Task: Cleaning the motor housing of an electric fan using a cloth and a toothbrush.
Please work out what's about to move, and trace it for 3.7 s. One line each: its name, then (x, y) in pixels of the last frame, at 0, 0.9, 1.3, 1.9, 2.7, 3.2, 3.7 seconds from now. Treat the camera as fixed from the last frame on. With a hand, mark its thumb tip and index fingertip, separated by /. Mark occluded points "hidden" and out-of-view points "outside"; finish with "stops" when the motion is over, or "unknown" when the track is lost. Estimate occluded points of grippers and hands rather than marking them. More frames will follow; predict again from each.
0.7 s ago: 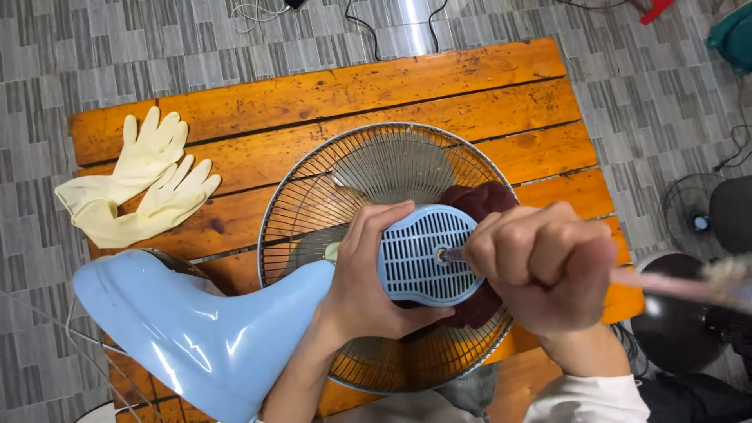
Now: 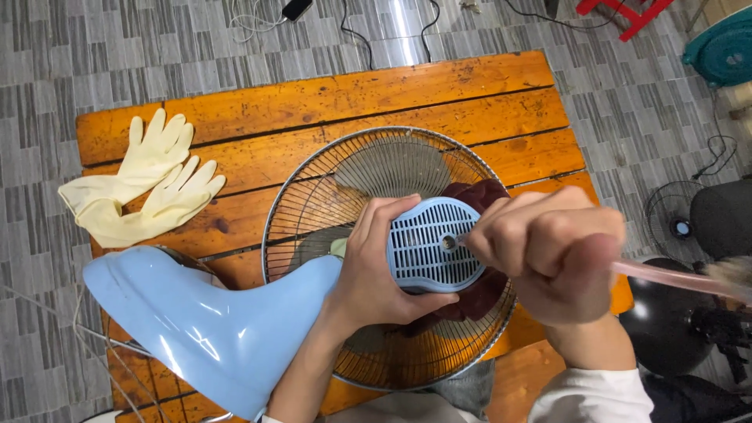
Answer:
pink toothbrush: (635, 270) (696, 266) (548, 224) (570, 268) (625, 224) outside (557, 288)
left hand: (456, 298)/(417, 202) (469, 296)/(428, 200) (470, 295)/(428, 198) (470, 307)/(429, 208) (470, 291)/(426, 195) (472, 305)/(429, 208) (450, 300)/(408, 207)
right hand: (603, 250)/(559, 272) (678, 245)/(588, 275) (534, 210)/(512, 251) (549, 244)/(513, 287) (595, 221)/(548, 255) outside/(632, 312) (532, 290)/(551, 271)

